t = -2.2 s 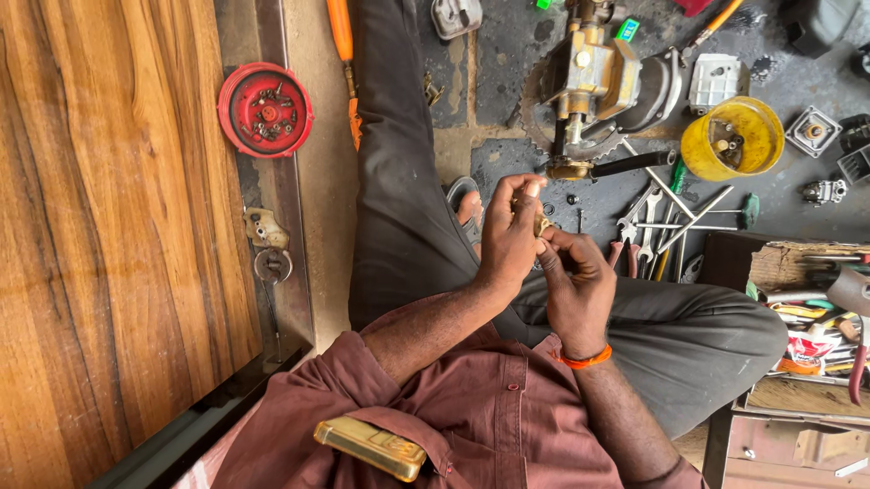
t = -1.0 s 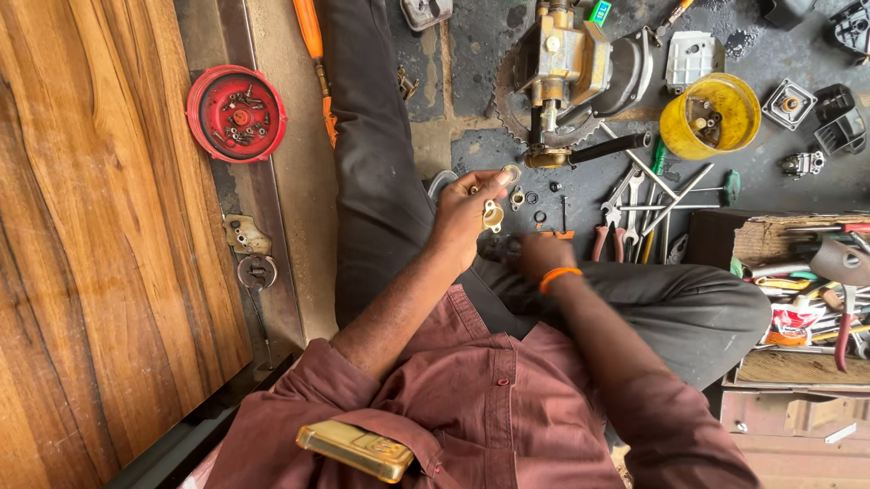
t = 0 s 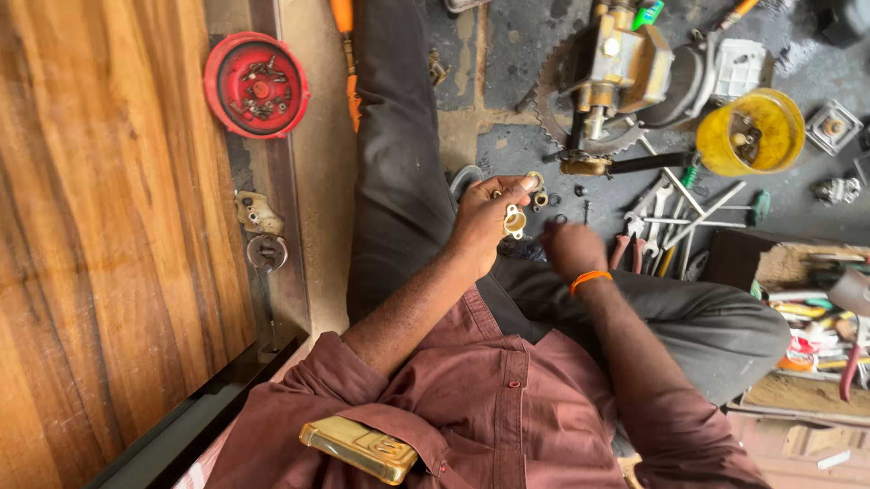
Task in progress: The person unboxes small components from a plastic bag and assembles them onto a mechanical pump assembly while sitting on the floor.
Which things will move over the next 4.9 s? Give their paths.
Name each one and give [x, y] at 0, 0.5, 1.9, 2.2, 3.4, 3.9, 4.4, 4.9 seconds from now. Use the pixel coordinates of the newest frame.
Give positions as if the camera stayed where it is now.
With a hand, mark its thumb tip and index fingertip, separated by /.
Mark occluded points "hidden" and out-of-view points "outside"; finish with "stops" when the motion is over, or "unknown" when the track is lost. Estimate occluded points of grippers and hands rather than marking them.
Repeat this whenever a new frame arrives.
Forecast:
brass valve housing: [513, 220] [513, 226] [534, 226] [538, 225] [541, 232] [543, 236] [543, 233] [540, 227]
black rubber seal ring: [556, 200] [556, 200] [540, 237] [542, 239] stops
left hand: [527, 182]/[531, 189] [532, 191]/[534, 195] [548, 190]/[551, 195] [552, 190]/[552, 194] [559, 194]/[559, 197] [561, 195]/[561, 197] [559, 193]/[557, 196] [552, 190]/[552, 196]
right hand: [547, 244]/[549, 237] [576, 239]/[577, 227] [544, 259]/[556, 248] [537, 260]/[546, 244] [548, 260]/[565, 242] [551, 252]/[559, 241] [552, 249]/[563, 241] [543, 256]/[556, 236]

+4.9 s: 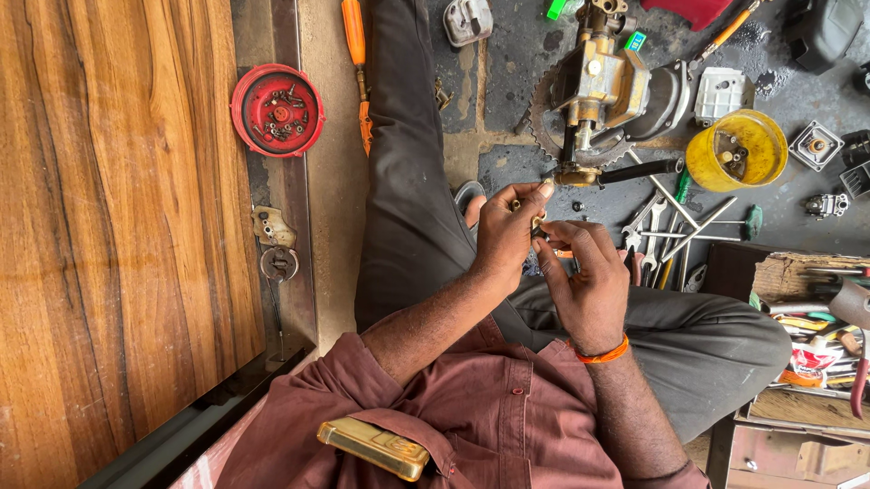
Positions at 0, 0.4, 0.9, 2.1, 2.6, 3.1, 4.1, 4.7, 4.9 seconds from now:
brass valve housing: [536, 225] [536, 224] [538, 229] [543, 233] [544, 235] [547, 236] [541, 236] [529, 223] [505, 204]
left hand: [546, 190]/[546, 197] [542, 191]/[542, 198] [545, 195]/[546, 200] [561, 197]/[560, 202] [561, 199]/[561, 205] [561, 197]/[560, 202] [559, 201]/[557, 205] [536, 184]/[537, 188] [512, 167]/[515, 174]
right hand: [536, 246]/[547, 226] [533, 248]/[548, 227] [537, 249]/[551, 231] [545, 251]/[562, 240] [546, 248]/[563, 240] [551, 238]/[563, 233] [543, 246]/[557, 234] [561, 231]/[559, 220] [530, 268]/[547, 256]

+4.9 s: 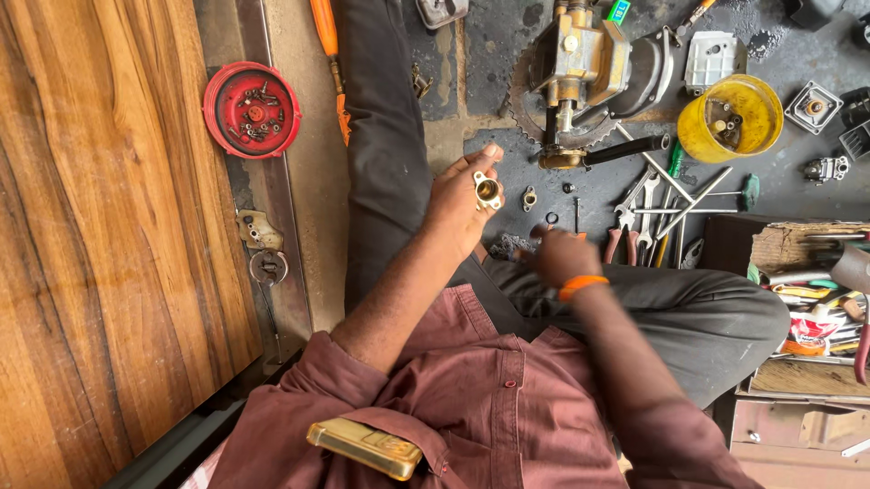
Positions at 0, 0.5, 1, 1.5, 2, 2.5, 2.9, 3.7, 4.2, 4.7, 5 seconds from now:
brass valve housing: [487, 190] [497, 195] [508, 207] [507, 210] [500, 204] [496, 197] [496, 200] [502, 208] [526, 221] [529, 229] [531, 229]
black rubber seal ring: [552, 217] hidden hidden hidden hidden hidden [542, 215] [538, 219] [531, 222] [531, 234] hidden
left hand: [492, 151]/[495, 158] [504, 155]/[510, 165] [518, 160]/[519, 171] [515, 165]/[516, 174] [501, 166]/[504, 174] [488, 165]/[490, 173] [492, 169]/[493, 176] [501, 174]/[503, 184] [529, 183]/[530, 192] [540, 188]/[538, 193] [541, 187]/[538, 192]
right hand: [519, 252]/[536, 239] [545, 223]/[563, 213] [536, 220]/[554, 205] [541, 222]/[549, 206] [538, 224]/[555, 206] [534, 227]/[542, 221] [535, 230]/[545, 216] [543, 218]/[544, 212] [536, 223]/[548, 215] [534, 239]/[547, 227] [533, 238]/[544, 232]

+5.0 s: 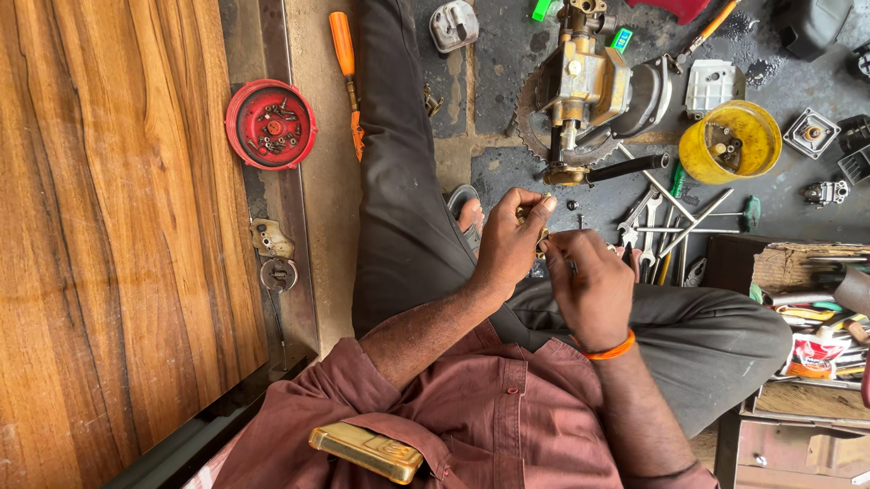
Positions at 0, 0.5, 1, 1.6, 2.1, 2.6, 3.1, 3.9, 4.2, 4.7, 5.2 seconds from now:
brass valve housing: [541, 242] [544, 246] [547, 247] [546, 251] [549, 258] [551, 250] [544, 249] stops
right hand: [544, 250]/[555, 243] [547, 254]/[561, 245] [551, 256]/[565, 251] [552, 261]/[565, 251] [554, 265]/[559, 255] [554, 258]/[558, 253] [549, 256]/[556, 249] stops

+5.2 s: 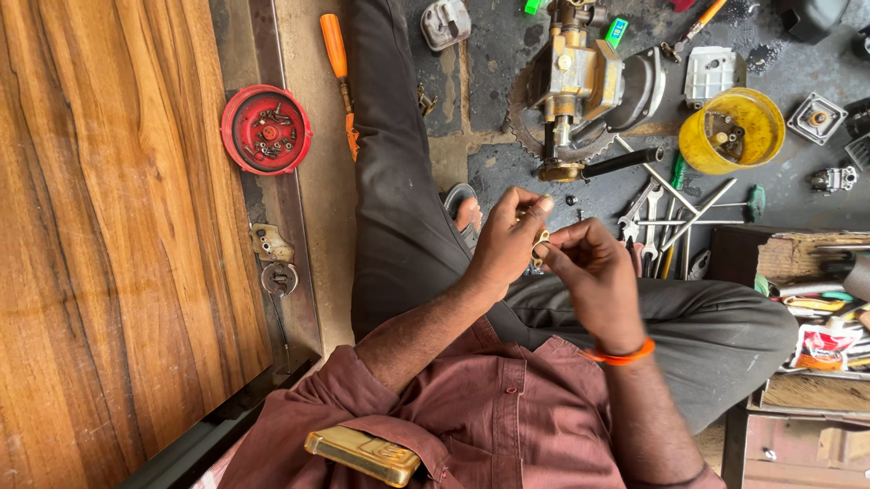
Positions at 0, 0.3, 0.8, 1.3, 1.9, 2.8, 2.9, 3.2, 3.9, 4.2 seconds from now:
brass valve housing: [540, 247] [542, 247] [530, 257] [532, 259] [531, 234] [535, 250] [534, 248] [518, 231] [508, 254] [504, 253]
dark blue rag: hidden hidden hidden hidden hidden hidden hidden [521, 264] [531, 226] [503, 214]
left hand: [548, 199]/[544, 207] [551, 203]/[547, 211] [551, 217]/[557, 227] [552, 227]/[554, 228] [531, 199]/[538, 200] [538, 207]/[545, 201] [536, 210]/[543, 202] [518, 195]/[528, 196] [521, 229]/[522, 229] [513, 230]/[513, 239]
right hand: [548, 248]/[555, 241] [548, 251]/[555, 247] [580, 227]/[568, 219] [576, 235]/[567, 231] [533, 262]/[545, 255] [544, 250]/[557, 246] [541, 250]/[552, 247] [557, 239]/[548, 235] [538, 236]/[531, 232] [508, 251]/[505, 228]

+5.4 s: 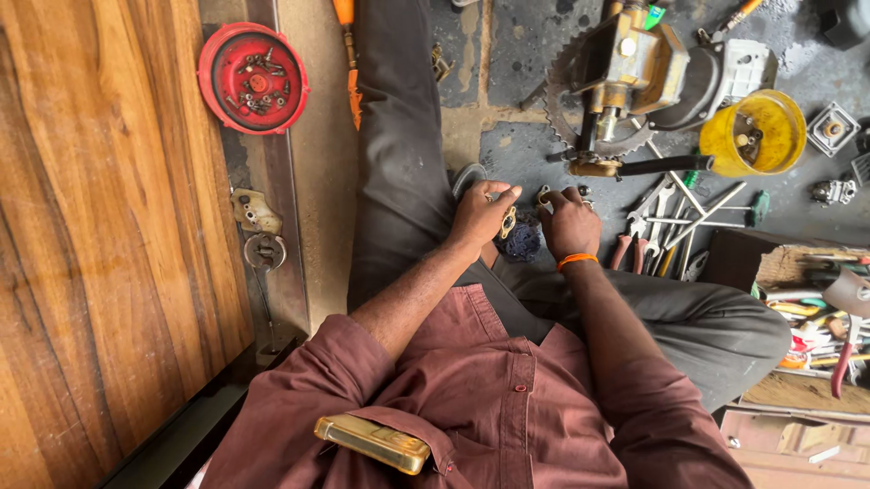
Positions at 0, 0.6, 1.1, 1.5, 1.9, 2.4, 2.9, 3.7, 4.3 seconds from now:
brass valve housing: [507, 221] [506, 217] [559, 247] [585, 258] [596, 263] [601, 260] [583, 282] [516, 260] [492, 210]
small brass flanged gland: [545, 200] [554, 204] [611, 265] [616, 271] [619, 273] [611, 265] [598, 279] hidden hidden
left hand: [518, 189]/[507, 190] [515, 184]/[513, 195] [569, 210]/[578, 220] [597, 222]/[607, 224] [605, 229]/[616, 218] [638, 271]/[633, 217] [607, 258]/[612, 233] [528, 246]/[520, 244] [505, 200]/[495, 184]
right hand: [541, 208]/[546, 199] [551, 207]/[555, 202] [626, 275]/[616, 266] [611, 292]/[624, 277] [611, 297]/[621, 282] [621, 310]/[672, 253] [619, 272]/[599, 230] [527, 247]/[523, 228] [547, 226]/[556, 210]

